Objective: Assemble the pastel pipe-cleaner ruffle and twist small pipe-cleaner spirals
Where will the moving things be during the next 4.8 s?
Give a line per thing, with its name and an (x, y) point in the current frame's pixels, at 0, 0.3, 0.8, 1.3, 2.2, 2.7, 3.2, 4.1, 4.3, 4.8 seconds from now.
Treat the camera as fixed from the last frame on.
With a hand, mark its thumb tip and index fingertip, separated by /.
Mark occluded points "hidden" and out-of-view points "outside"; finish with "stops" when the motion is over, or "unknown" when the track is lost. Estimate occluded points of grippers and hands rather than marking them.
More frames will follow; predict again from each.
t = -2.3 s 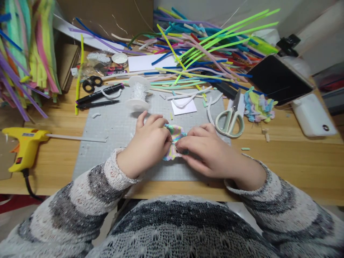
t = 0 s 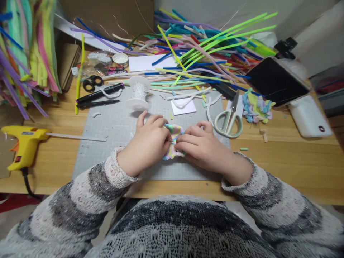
right hand: (180, 148)/(177, 149) (179, 154)/(177, 149) (198, 139)/(193, 140) (183, 159)/(176, 151) (175, 163)/(176, 153) (177, 149)/(180, 147) (178, 148)/(178, 152) (180, 150)/(175, 148) (180, 150)/(175, 148) (181, 157)/(176, 149)

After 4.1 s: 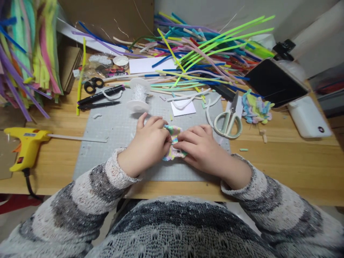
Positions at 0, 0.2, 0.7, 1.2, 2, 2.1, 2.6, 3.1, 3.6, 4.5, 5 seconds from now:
pastel pipe-cleaner ruffle: (173, 143) (173, 143) (173, 143) (173, 143) (170, 142) (170, 142) (178, 150) (177, 150) (177, 154) stops
left hand: (168, 140)/(168, 142) (168, 140)/(168, 143) (168, 139)/(168, 143) (169, 139)/(168, 143) (163, 141)/(167, 128) (162, 139)/(166, 126) (169, 148)/(163, 151) (169, 162)/(174, 154) (169, 164)/(176, 157) stops
right hand: (180, 151)/(175, 148) (180, 151)/(175, 149) (181, 158)/(176, 150) (181, 155)/(178, 141) (182, 147)/(180, 132) (182, 146)/(180, 131) (187, 139)/(182, 127) (189, 162)/(183, 155) (187, 164)/(179, 155) (188, 163)/(180, 156) (188, 168)/(183, 161)

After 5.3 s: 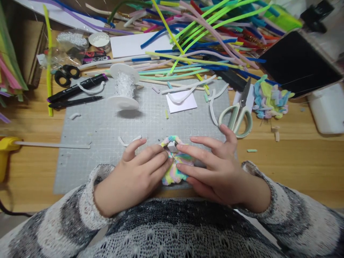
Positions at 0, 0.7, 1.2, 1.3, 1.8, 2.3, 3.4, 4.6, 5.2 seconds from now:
left hand: (164, 170)/(173, 161) (164, 170)/(172, 162) (164, 171)/(172, 162) (164, 171)/(172, 162) (165, 170)/(173, 162) (164, 170)/(173, 163) (164, 171)/(172, 163) (159, 168)/(173, 155) (162, 169)/(169, 154)
right hand: (189, 177)/(181, 172) (186, 172)/(178, 166) (188, 176)/(179, 168) (187, 174)/(178, 167) (188, 167)/(181, 162) (185, 167)/(178, 161) (184, 164)/(170, 155) (187, 170)/(178, 163) (187, 170)/(178, 164)

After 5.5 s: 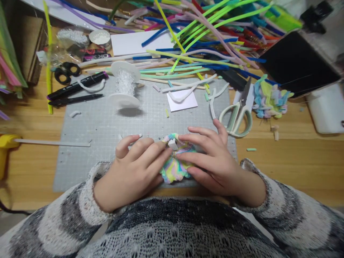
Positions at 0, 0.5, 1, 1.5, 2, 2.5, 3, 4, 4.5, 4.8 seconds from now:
right hand: (188, 166)/(179, 159) (188, 167)/(180, 162) (190, 162)/(180, 159) (186, 160)/(181, 155) (187, 164)/(179, 158) (191, 162)/(180, 157) (189, 166)/(177, 158) stops

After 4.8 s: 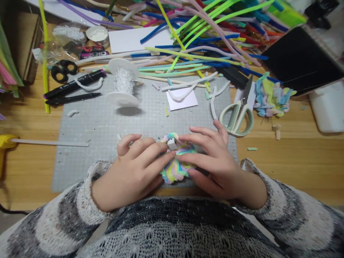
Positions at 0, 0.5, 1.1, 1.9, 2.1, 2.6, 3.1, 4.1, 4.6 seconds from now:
left hand: (160, 167)/(174, 154) (160, 166)/(175, 155) (164, 170)/(176, 164) (163, 168)/(173, 161) (163, 168)/(173, 161) (164, 169)/(172, 162) (163, 169)/(173, 161) (165, 172)/(174, 161) (167, 172)/(173, 152)

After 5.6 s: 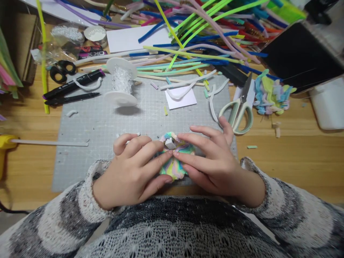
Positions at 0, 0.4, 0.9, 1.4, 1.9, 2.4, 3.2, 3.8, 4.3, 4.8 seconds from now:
left hand: (167, 174)/(171, 154) (167, 173)/(171, 154) (167, 171)/(171, 153) (167, 170)/(166, 154) (171, 176)/(169, 154) (170, 179)/(172, 163) (172, 181)/(171, 154) (173, 180)/(171, 158) (173, 178)/(170, 160) (174, 182)/(171, 159)
right hand: (185, 164)/(175, 156) (183, 164)/(173, 155) (182, 163)/(175, 157) (183, 164)/(176, 157) (183, 164)/(176, 157) (183, 164)/(177, 158) (184, 164)/(177, 158) (184, 164)/(176, 158) (184, 164)/(177, 158) (190, 167)/(184, 161)

